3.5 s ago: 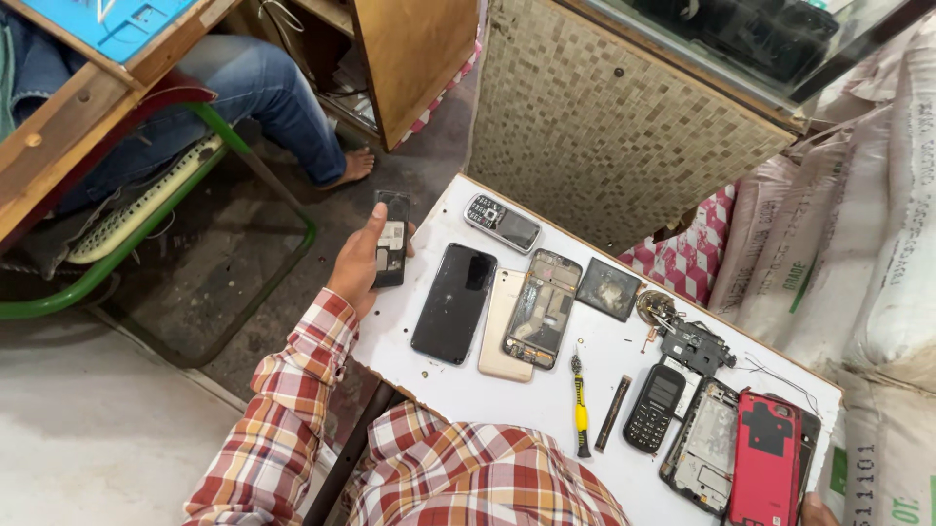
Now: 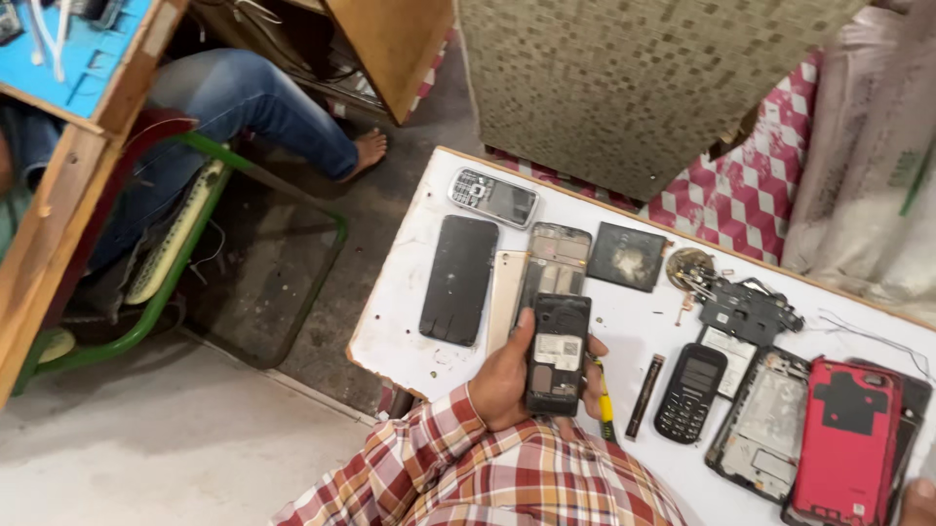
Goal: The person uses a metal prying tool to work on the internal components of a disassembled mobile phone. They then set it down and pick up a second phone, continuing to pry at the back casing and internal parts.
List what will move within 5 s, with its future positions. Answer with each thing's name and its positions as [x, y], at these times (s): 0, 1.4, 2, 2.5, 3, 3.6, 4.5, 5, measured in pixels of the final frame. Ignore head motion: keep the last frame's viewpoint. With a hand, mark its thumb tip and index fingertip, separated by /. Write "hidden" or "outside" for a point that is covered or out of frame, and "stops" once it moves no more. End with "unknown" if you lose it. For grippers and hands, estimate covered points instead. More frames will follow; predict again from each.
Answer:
black phone with exposed back and white label: [557, 354] [562, 353] [565, 354] [564, 347] [597, 360] [594, 370] [606, 383] [599, 367]
flat metal prying tool: hidden hidden hidden hidden [725, 498] [681, 462] [668, 471] [662, 455]
left hand: [518, 306]/[600, 348] [537, 312]/[603, 333] [538, 314]/[605, 334] [537, 310]/[602, 327] [567, 320]/[639, 341] [558, 313]/[639, 342] [572, 337]/[623, 376] [559, 319]/[639, 346]
right hand: [925, 491]/[891, 477] [910, 506]/[876, 492] [896, 501]/[878, 484] [888, 499]/[885, 477] [723, 507]/[707, 462] [658, 449]/[646, 432] [645, 444]/[636, 452] [645, 437]/[636, 442]

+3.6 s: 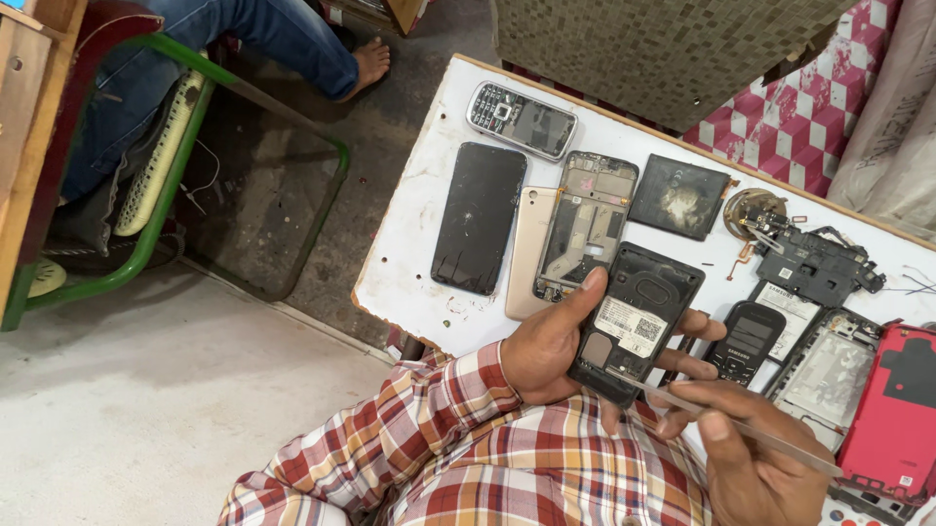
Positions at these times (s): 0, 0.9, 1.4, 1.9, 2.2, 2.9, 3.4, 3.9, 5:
black phone with exposed back and white label: [635, 323] [645, 337] [642, 320] [645, 308] [646, 309] [651, 313] [654, 315] [649, 318] [651, 305]
flat metal prying tool: [727, 422] [714, 434] [707, 416] [714, 404] [717, 402] [721, 408] [722, 414] [713, 412] [718, 394]
left hand: [596, 259]/[687, 292] [608, 285]/[666, 329] [597, 266]/[688, 297] [599, 253]/[688, 261] [601, 258]/[690, 270] [607, 283]/[649, 308] [613, 267]/[692, 295] [604, 278]/[665, 315] [609, 256]/[698, 274]
right hand: [702, 408]/[686, 388] [689, 404]/[676, 411] [688, 396]/[676, 401] [704, 386]/[682, 388] [713, 385]/[688, 387] [704, 388]/[686, 400] [703, 390]/[689, 402] [695, 392]/[682, 407] [720, 381]/[690, 381]

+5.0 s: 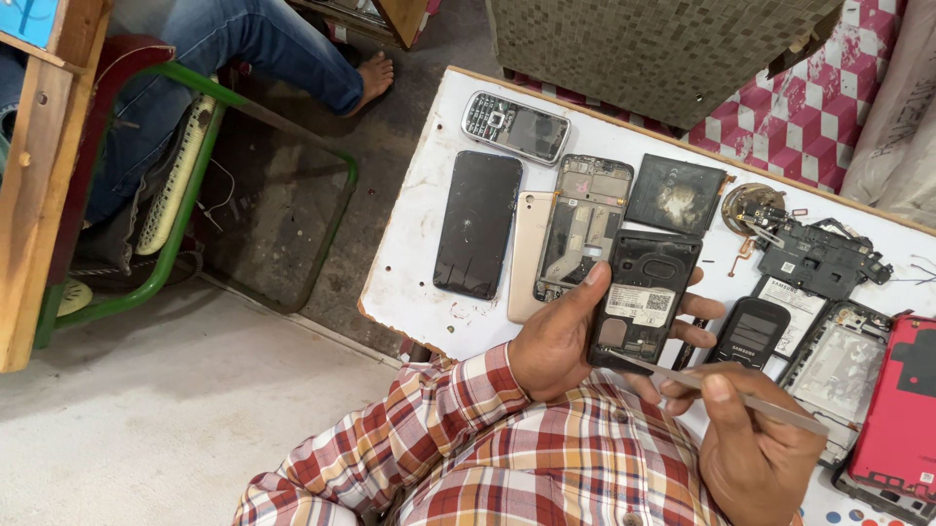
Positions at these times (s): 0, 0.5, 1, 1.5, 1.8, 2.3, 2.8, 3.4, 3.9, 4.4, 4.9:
black phone with exposed back and white label: [643, 302] [646, 309] [654, 318] [659, 329] [653, 320] [662, 330] [664, 330] [647, 306] [645, 300] [633, 292] [640, 305]
flat metal prying tool: [717, 390] [715, 400] [712, 401] [704, 393] [703, 384] [707, 384] [709, 389] [693, 370] [693, 364] [728, 378] [714, 381]
left hand: [598, 255]/[690, 270] [600, 272]/[663, 297] [613, 290]/[654, 335] [622, 293]/[658, 347] [618, 282]/[661, 335] [630, 291]/[663, 354] [633, 295]/[666, 352] [609, 261]/[691, 279] [602, 264]/[676, 278] [590, 252]/[680, 257] [592, 270]/[670, 282]
right hand: [717, 377]/[688, 378] [702, 382]/[684, 390] [699, 385]/[682, 391] [689, 378]/[675, 379] [694, 376]/[673, 381] [698, 378]/[680, 382] [698, 379]/[681, 382] [696, 364]/[666, 369] [699, 360]/[669, 363] [740, 371]/[708, 375] [716, 376]/[694, 375]

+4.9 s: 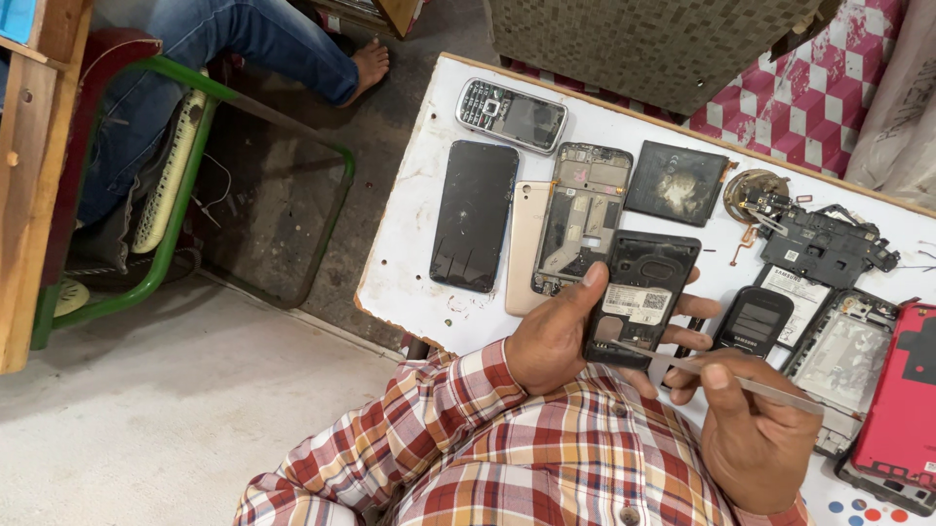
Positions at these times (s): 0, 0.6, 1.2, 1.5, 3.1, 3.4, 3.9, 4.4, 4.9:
black phone with exposed back and white label: [641, 300] [649, 309] [651, 310] [650, 309] [626, 342] [613, 333] [647, 333] [661, 347] [701, 353]
flat metal prying tool: [717, 376] [705, 374] [705, 375] [706, 375] hidden hidden hidden [739, 436] [813, 445]
left hand: [591, 265]/[671, 275] [603, 278]/[652, 312] [605, 276]/[658, 310] [607, 277]/[651, 315] [610, 322]/[644, 318] [616, 356]/[633, 310] [621, 340]/[632, 299] [638, 411]/[649, 312] [641, 397]/[671, 311]
right hand: [719, 370]/[696, 369] [701, 366]/[684, 361] stops

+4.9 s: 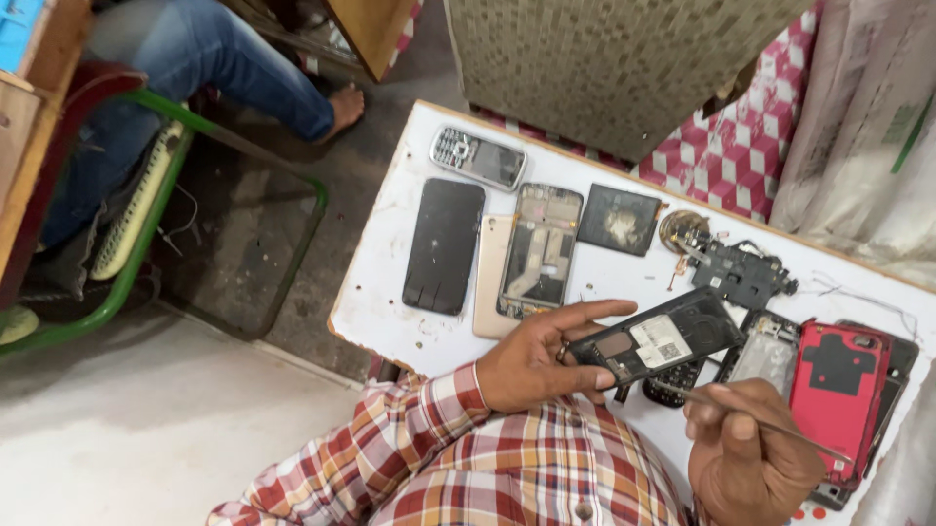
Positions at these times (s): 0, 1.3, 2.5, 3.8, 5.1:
flat metal prying tool: [756, 419] [697, 405] [694, 408] [679, 420] [697, 408]
left hand: [606, 381]/[632, 304] [607, 374]/[635, 309] [611, 378]/[638, 315] [608, 389]/[637, 331] [606, 385]/[635, 326]
right hand: [746, 423]/[722, 398] [696, 398]/[688, 388] [689, 403]/[687, 390] [668, 410]/[668, 395] [698, 406]/[688, 399]

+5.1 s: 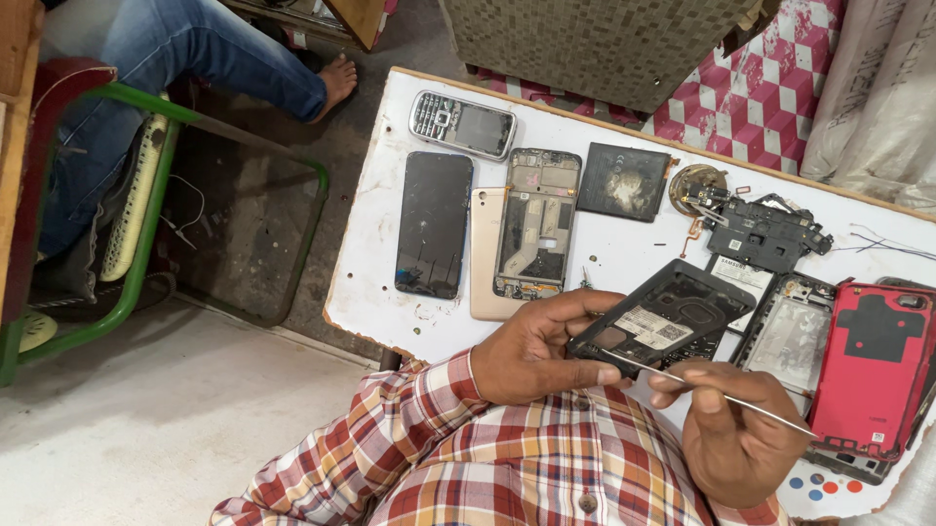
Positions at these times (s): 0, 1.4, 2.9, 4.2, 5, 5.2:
black phone with exposed back and white label: [661, 323] [659, 315] [661, 313] [635, 275] stops
flat metal prying tool: [709, 392] [704, 392] [713, 381] [742, 365] [720, 370] [719, 369]
left hand: [608, 374]/[637, 309] [614, 376]/[640, 300] [614, 371]/[640, 294] [599, 322]/[620, 262] [579, 295]/[623, 270] [573, 293]/[618, 269]
right hand: [710, 390]/[699, 382] [703, 391]/[693, 378] [715, 380]/[700, 374] [736, 362]/[720, 340] [701, 360]/[691, 334] [701, 360]/[689, 334]

